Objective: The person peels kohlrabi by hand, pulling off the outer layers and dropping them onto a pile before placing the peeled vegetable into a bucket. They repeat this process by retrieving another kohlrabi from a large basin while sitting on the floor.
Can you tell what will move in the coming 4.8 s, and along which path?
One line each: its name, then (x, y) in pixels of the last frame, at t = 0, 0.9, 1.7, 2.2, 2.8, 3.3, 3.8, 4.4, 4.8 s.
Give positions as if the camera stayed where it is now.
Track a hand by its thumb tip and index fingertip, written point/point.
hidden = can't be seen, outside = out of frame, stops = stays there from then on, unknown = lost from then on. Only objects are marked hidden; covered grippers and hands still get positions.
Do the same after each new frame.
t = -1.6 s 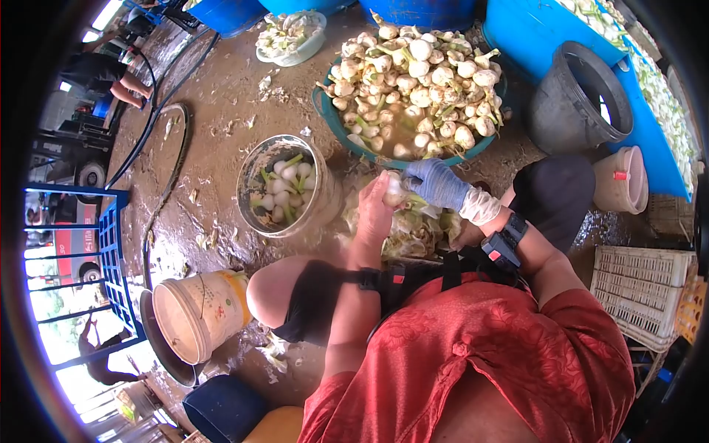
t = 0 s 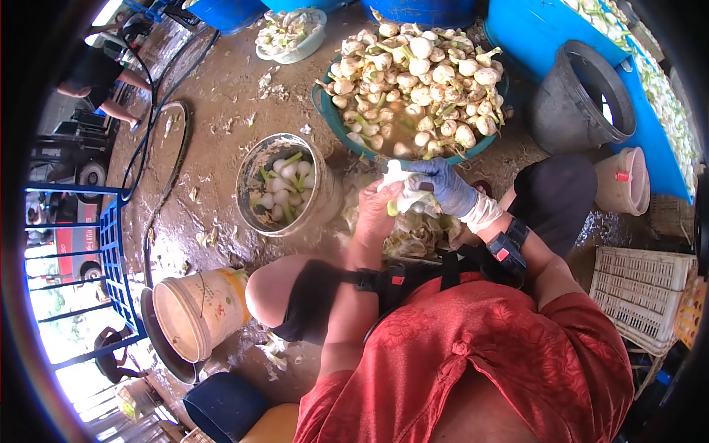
white kohlrabi with green stalk: hidden hidden hidden (386, 139) (380, 167) (388, 170) (391, 173) (393, 175) (386, 173)
small dark paring knife: (419, 185) hidden hidden hidden (397, 163) (406, 166) (412, 163) (419, 160) (423, 158)
left hand: (393, 184)/(402, 177) (386, 169)/(395, 174) (422, 180)/(424, 185) (376, 159)/(379, 159) (386, 170)/(377, 158) (393, 176)/(387, 163) (392, 175)/(391, 165) (392, 175)/(394, 167) (375, 171)/(388, 163)
right hand: (408, 192)/(399, 179) (416, 198)/(417, 206) (413, 144)/(417, 131) (390, 150)/(385, 131) (394, 162)/(394, 160) (401, 166)/(399, 159) (410, 163)/(409, 161) (410, 158)/(413, 158) (426, 150)/(422, 146)

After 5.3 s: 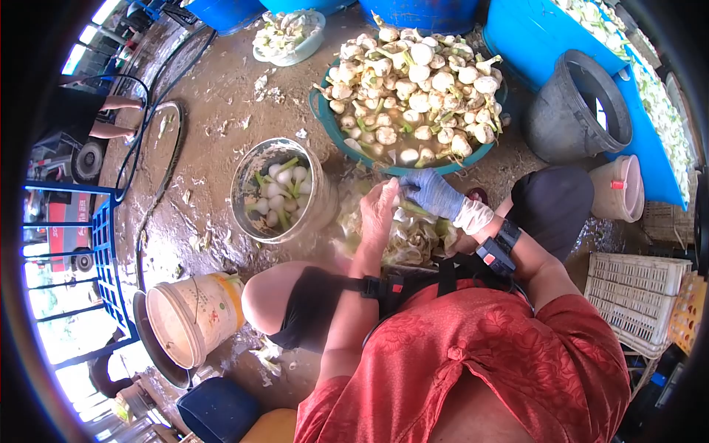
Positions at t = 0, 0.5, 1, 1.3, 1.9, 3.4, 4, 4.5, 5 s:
small dark paring knife: (414, 181) (405, 195) hidden hidden hidden (404, 174) (406, 176) (421, 169) hidden
left hand: (394, 181)/(399, 186) (380, 180)/(394, 194) (399, 187)/(400, 191) (392, 194)/(396, 180) (332, 173)/(352, 170) (393, 184)/(381, 169) (395, 186)/(384, 170) (380, 182)/(378, 167) (376, 181)/(386, 176)
right hand: (399, 191)/(400, 188) (400, 195)/(404, 194) (402, 190)/(401, 192) (428, 163)/(418, 165) (408, 152)/(406, 138) (405, 172)/(406, 168) (403, 175)/(405, 170) (426, 168)/(427, 169) (409, 184)/(403, 163)

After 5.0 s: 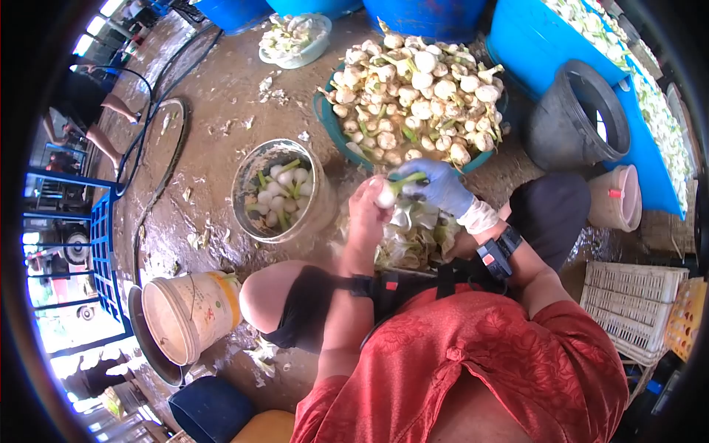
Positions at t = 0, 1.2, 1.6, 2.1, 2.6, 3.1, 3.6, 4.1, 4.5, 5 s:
white kohlrabi with green stalk: (387, 194) (384, 192) (380, 195) (370, 193) (367, 194) (389, 196) (385, 193) (390, 196) (368, 198) hidden
left hand: (377, 184)/(387, 180) (365, 181)/(389, 187) (378, 186)/(389, 190) (388, 193)/(378, 184) (366, 200)/(364, 176) (399, 203)/(387, 182) (392, 201)/(382, 191) (400, 202)/(394, 192) (374, 195)/(369, 185) (388, 177)/(400, 183)
right hand: (409, 188)/(404, 168) (400, 188)/(400, 178) (402, 190)/(399, 184) (403, 185)/(398, 185) (425, 174)/(421, 170) (407, 193)/(404, 181) (416, 186)/(420, 182) (410, 183)/(411, 180) (409, 205)/(399, 180) (442, 180)/(442, 181)

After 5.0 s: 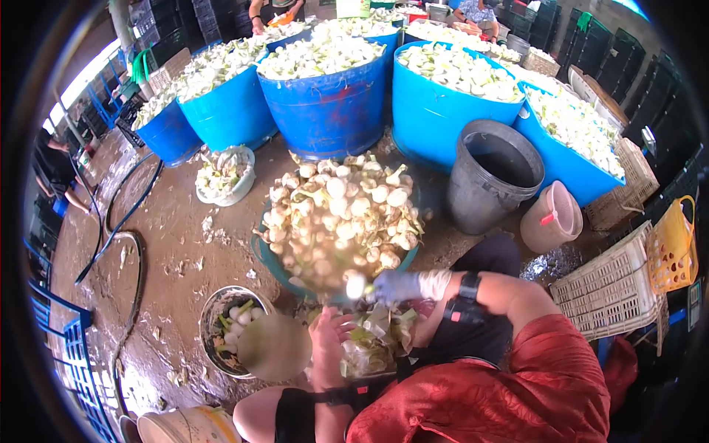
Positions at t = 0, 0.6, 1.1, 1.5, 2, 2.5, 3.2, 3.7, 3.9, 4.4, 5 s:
white kohlrabi with green stalk: hidden hidden (326, 283) (312, 303) (327, 311) (328, 314) (318, 316) (338, 318) stops
small dark paring knife: hidden hidden hidden (334, 293) (344, 302) (349, 300) hidden hidden hidden hidden hidden
left hand: (327, 309)/(339, 309) (343, 300)/(348, 300) (311, 297)/(320, 295) (311, 308)/(305, 293) (331, 317)/(322, 305) (324, 317)/(323, 305) (327, 319)/(319, 310) (347, 322)/(331, 314) (347, 321)/(332, 313) (321, 316)/(333, 312) (329, 315)/(334, 312)
right hand: (372, 297)/(374, 295) (347, 261)/(351, 254) (332, 295)/(321, 272) (330, 302)/(325, 284) (342, 302)/(344, 299) (347, 308)/(342, 294) (362, 295)/(365, 293) (340, 301)/(348, 314) (344, 303)/(351, 312) (351, 318)/(347, 311) (354, 306)/(347, 304)

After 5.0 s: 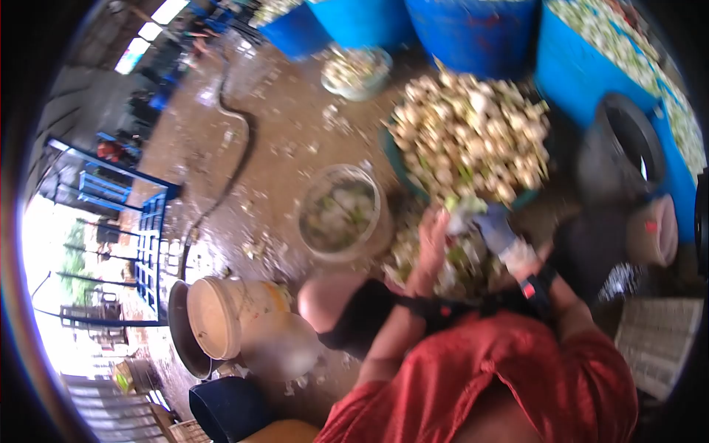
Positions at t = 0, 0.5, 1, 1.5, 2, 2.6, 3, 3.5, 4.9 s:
white kohlrabi with green stalk: (454, 216) (439, 222) (444, 223) (444, 225) (418, 217) hidden hidden hidden hidden
white kohlrabi with long green stalk: hidden hidden hidden hidden hidden hidden (441, 197) (446, 214) (438, 219)
small dark paring knife: hidden hidden (460, 221) (456, 225) hidden hidden hidden hidden (484, 210)
left hand: (447, 213)/(451, 214) (433, 218)/(440, 203) (447, 229)/(438, 214) (449, 224)/(446, 222) (384, 211)/(400, 200) (394, 200)/(404, 197) (437, 205)/(426, 193) (445, 215)/(445, 202) (424, 214)/(432, 204)
right hand: (471, 216)/(464, 212) (476, 201)/(478, 192) (458, 222)/(456, 212) (455, 228)/(460, 223) (454, 256)/(458, 253) (444, 184)/(440, 168) (438, 185)/(443, 188) (458, 200)/(456, 199) (483, 207)/(484, 204)

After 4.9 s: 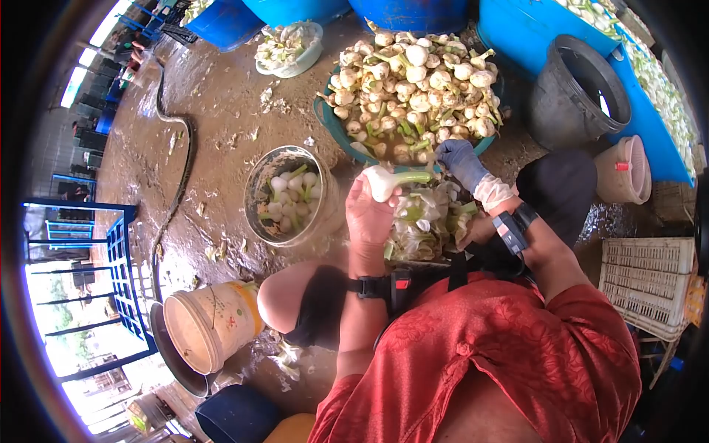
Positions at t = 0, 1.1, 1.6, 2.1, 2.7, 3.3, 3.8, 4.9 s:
white kohlrabi with long green stalk: (383, 183) (398, 193) (384, 189) (395, 183) (394, 181) (389, 178) (389, 184) (415, 168)
left hand: (366, 180)/(373, 168) (388, 198)/(395, 172) (382, 187)/(380, 168) (387, 186)/(387, 167) (384, 183)/(386, 174) (408, 187)/(383, 173) (382, 180)/(384, 175) (425, 174)/(416, 157)
right hand: (434, 162)/(435, 160) (422, 181)/(417, 175) (406, 198)/(400, 193) (412, 185)/(408, 181) (405, 184)/(398, 166) (400, 176)/(397, 174) (403, 180)/(403, 177) (430, 165)/(430, 155)

